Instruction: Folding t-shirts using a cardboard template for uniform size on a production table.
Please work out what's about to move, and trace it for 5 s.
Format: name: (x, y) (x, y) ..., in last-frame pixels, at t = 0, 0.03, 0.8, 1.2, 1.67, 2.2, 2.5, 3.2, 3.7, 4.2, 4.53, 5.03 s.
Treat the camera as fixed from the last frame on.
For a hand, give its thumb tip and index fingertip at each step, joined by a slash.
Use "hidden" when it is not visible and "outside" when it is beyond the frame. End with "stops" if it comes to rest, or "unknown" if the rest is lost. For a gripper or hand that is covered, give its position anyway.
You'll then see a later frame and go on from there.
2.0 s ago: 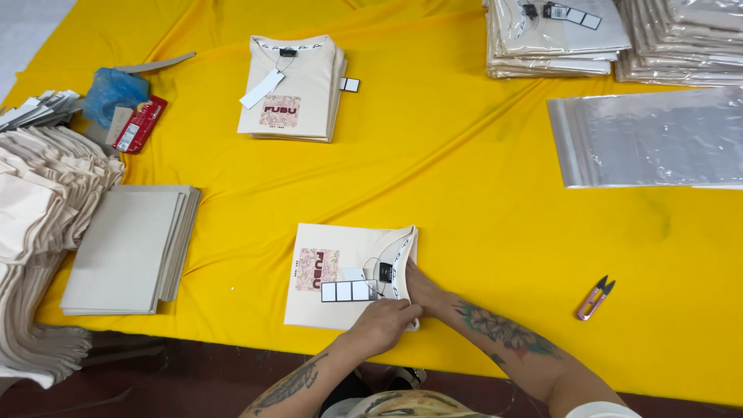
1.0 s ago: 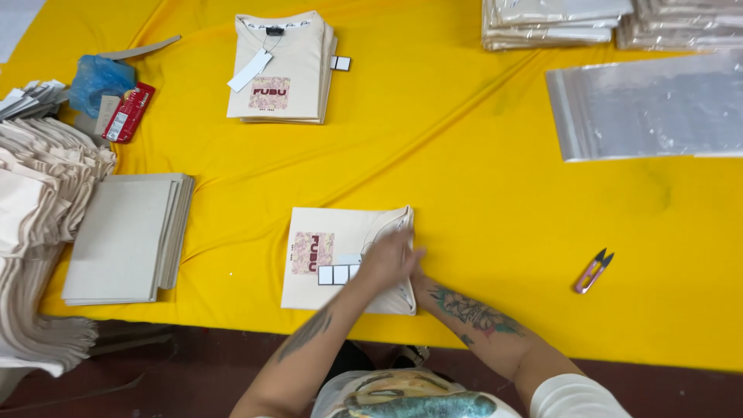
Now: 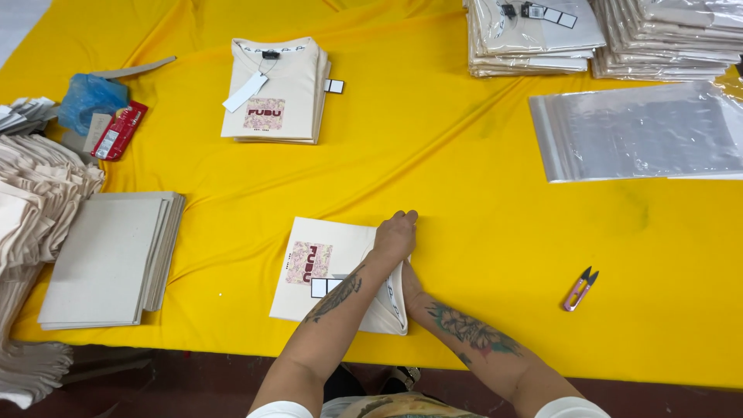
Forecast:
folded cream FUBU t-shirt: (342, 274) (343, 276) (347, 271) (348, 275) (390, 267) (389, 266) (390, 262) (348, 225) (260, 76) (248, 97) stops
cream FUBU t-shirt: (12, 226) (12, 226) (12, 226) (12, 226) (12, 226) (12, 226) (12, 226) (12, 226) (12, 226) (12, 226) (12, 226) outside
left hand: (411, 230)/(418, 222) (411, 230)/(418, 222) (401, 328)/(416, 327) (337, 291)/(336, 280) (344, 358)/(356, 359) (355, 206)/(357, 203) (360, 203)/(366, 199) (315, 226)/(316, 214) (229, 81)/(228, 71) (49, 244)/(49, 234) outside outside
right hand: (386, 302)/(374, 277) (387, 302)/(375, 277) (382, 313)/(365, 280) (409, 275)/(409, 256) (425, 217)/(439, 190) (338, 290)/(352, 257) (340, 293)/(350, 259) (392, 219)/(400, 207) (299, 80)/(309, 78) (311, 191)/(314, 190) (277, 219)/(277, 213) (221, 287)/(234, 261)

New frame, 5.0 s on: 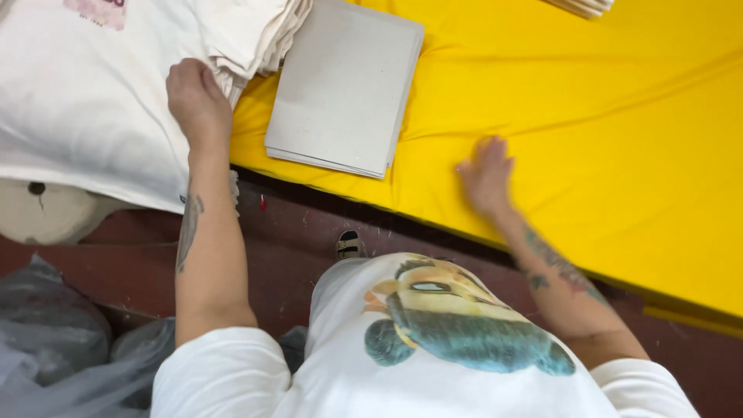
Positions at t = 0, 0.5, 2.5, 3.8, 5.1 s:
cream FUBU t-shirt: (99, 75) (95, 61) (576, 194) (527, 162) (545, 160)
left hand: (199, 73)/(207, 73) (179, 73)/(149, 64) (522, 14)/(511, 12) (400, 183)/(385, 158) outside
right hand: (461, 166)/(483, 140) (211, 107)/(173, 31) outside (681, 266)/(710, 257) (570, 168)/(593, 151)

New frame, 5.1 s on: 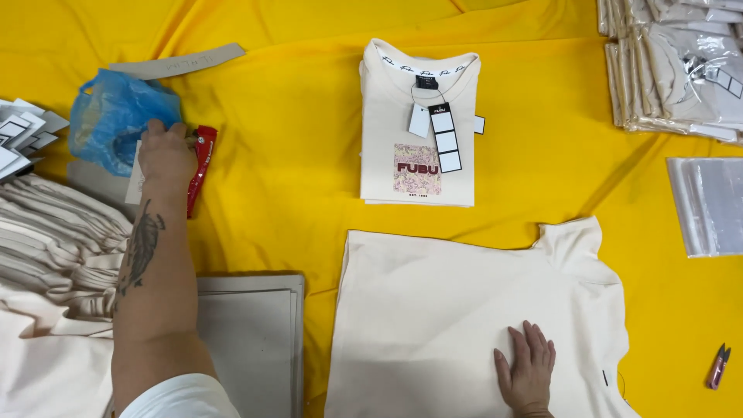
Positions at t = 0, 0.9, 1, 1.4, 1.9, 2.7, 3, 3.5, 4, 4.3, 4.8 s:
grey cardboard template sheet: (238, 354) (238, 354) (238, 354) (238, 354) (238, 354) (238, 354) (238, 354) (238, 354) (227, 368) (216, 367) (518, 382)
round golden cracker: hidden (169, 122) (177, 136) outside hidden hidden hidden hidden hidden hidden hidden
left hand: (183, 143)/(181, 130) (163, 125)/(155, 127) (175, 143)/(166, 144) outside outside outside (279, 391)/(249, 373) (286, 356)/(265, 344) (278, 346)/(251, 334) (249, 346)/(243, 334) outside
right hand: (498, 355)/(513, 331) (498, 346)/(511, 323) (498, 345)/(511, 322) (542, 379)/(560, 353) (543, 398)/(559, 371) (587, 411)/(601, 383) (585, 414)/(602, 386) (583, 403)/(607, 382) outside/(667, 412) outside outside/(576, 399)

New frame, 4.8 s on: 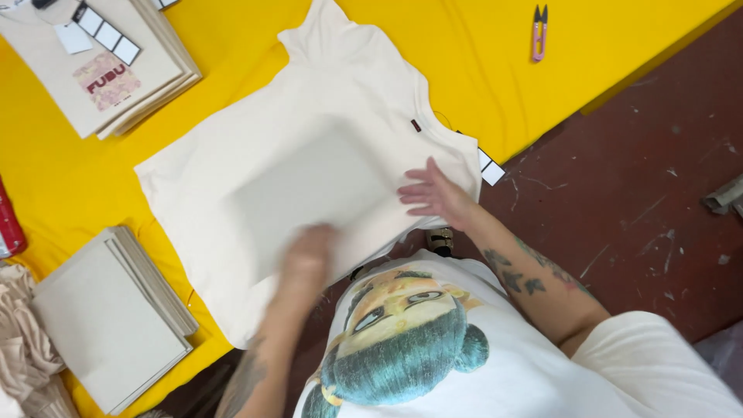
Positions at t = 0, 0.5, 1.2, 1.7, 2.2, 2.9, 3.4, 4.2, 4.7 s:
cream FUBU t-shirt: (304, 180) (304, 180) (304, 180) (304, 180) (304, 180) (305, 165) stops
grey cardboard template sheet: (311, 197) (376, 184) (396, 144) (390, 142) stops
left hand: (310, 252)/(316, 243) (382, 135)/(382, 113) (398, 94)/(395, 82) (396, 92)/(391, 78) (398, 91)/(394, 72) (398, 88)/(391, 81) (408, 65)/(415, 59) (404, 71)/(401, 55) (408, 76)/(405, 55)
right hand: (425, 166)/(413, 174) (419, 170)/(415, 158) (413, 185)/(419, 179) (387, 158)/(388, 138) (384, 151)/(387, 124) (382, 146)/(388, 119) (380, 147)/(382, 105) stops

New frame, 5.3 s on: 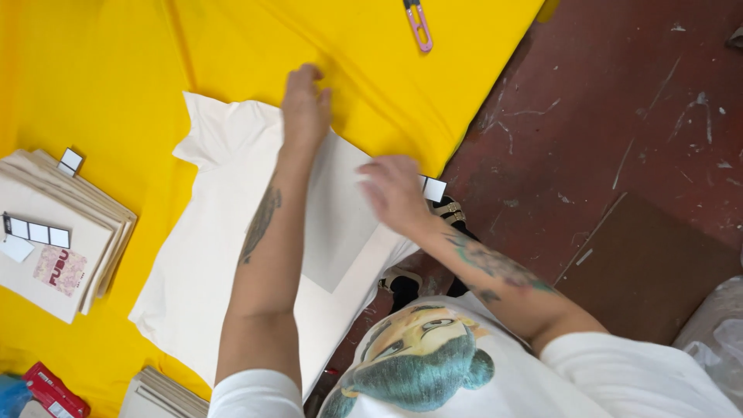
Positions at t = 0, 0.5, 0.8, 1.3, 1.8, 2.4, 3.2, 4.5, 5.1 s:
cream FUBU t-shirt: (265, 244) (265, 244) (265, 244) (265, 244) (265, 244) (265, 244) (271, 260) (300, 266) (296, 270)
pink thread snips: (418, 23) (405, 35) (398, 41) (378, 154) (388, 158) (395, 63) stops
left hand: (328, 93)/(322, 76) (392, 38)/(399, 28) (402, 56)/(399, 58) (385, 159)/(388, 144) (393, 167)/(397, 156) (243, 137)/(232, 122) (245, 188)/(227, 174) (180, 396)/(178, 392) (176, 384)/(169, 381)
right hand: (363, 183)/(358, 170) (424, 177)/(421, 175) (423, 173)/(424, 180) (415, 181)/(418, 179) (488, 125)/(486, 129) (312, 239)/(301, 223) (296, 197)/(285, 165) (285, 194)/(289, 177) (287, 182)/(284, 160)

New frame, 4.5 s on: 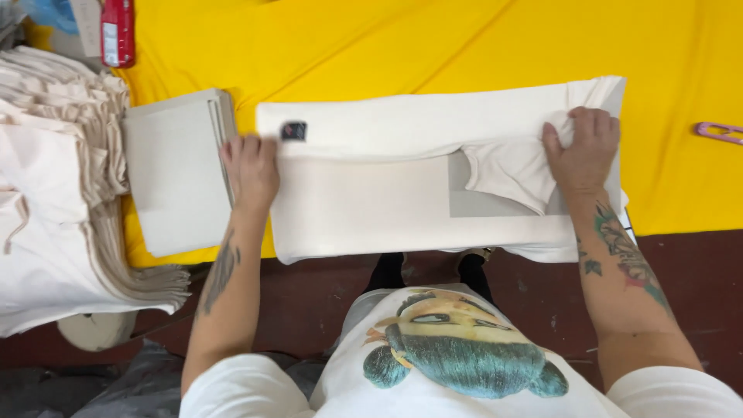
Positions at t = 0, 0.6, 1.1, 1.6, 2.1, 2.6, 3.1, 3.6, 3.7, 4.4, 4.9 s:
left hand: (263, 157)/(267, 153) (262, 143)/(260, 135) (269, 176)/(274, 166) (279, 180)/(294, 163) (355, 177)/(362, 179) (539, 203)/(539, 201) (544, 225)/(552, 219) (507, 272)/(473, 252) (506, 257)/(472, 233) (477, 235)/(475, 223) (492, 164)/(507, 153)
right hand: (548, 121)/(571, 115) (560, 116)/(586, 100) (562, 118)/(585, 100) (574, 126)/(584, 99) (577, 127)/(587, 98) (581, 126)/(586, 101) (583, 121)/(593, 91) (522, 161)/(531, 137) (527, 158)/(534, 140) (544, 154)/(538, 148) (548, 151)/(546, 147)

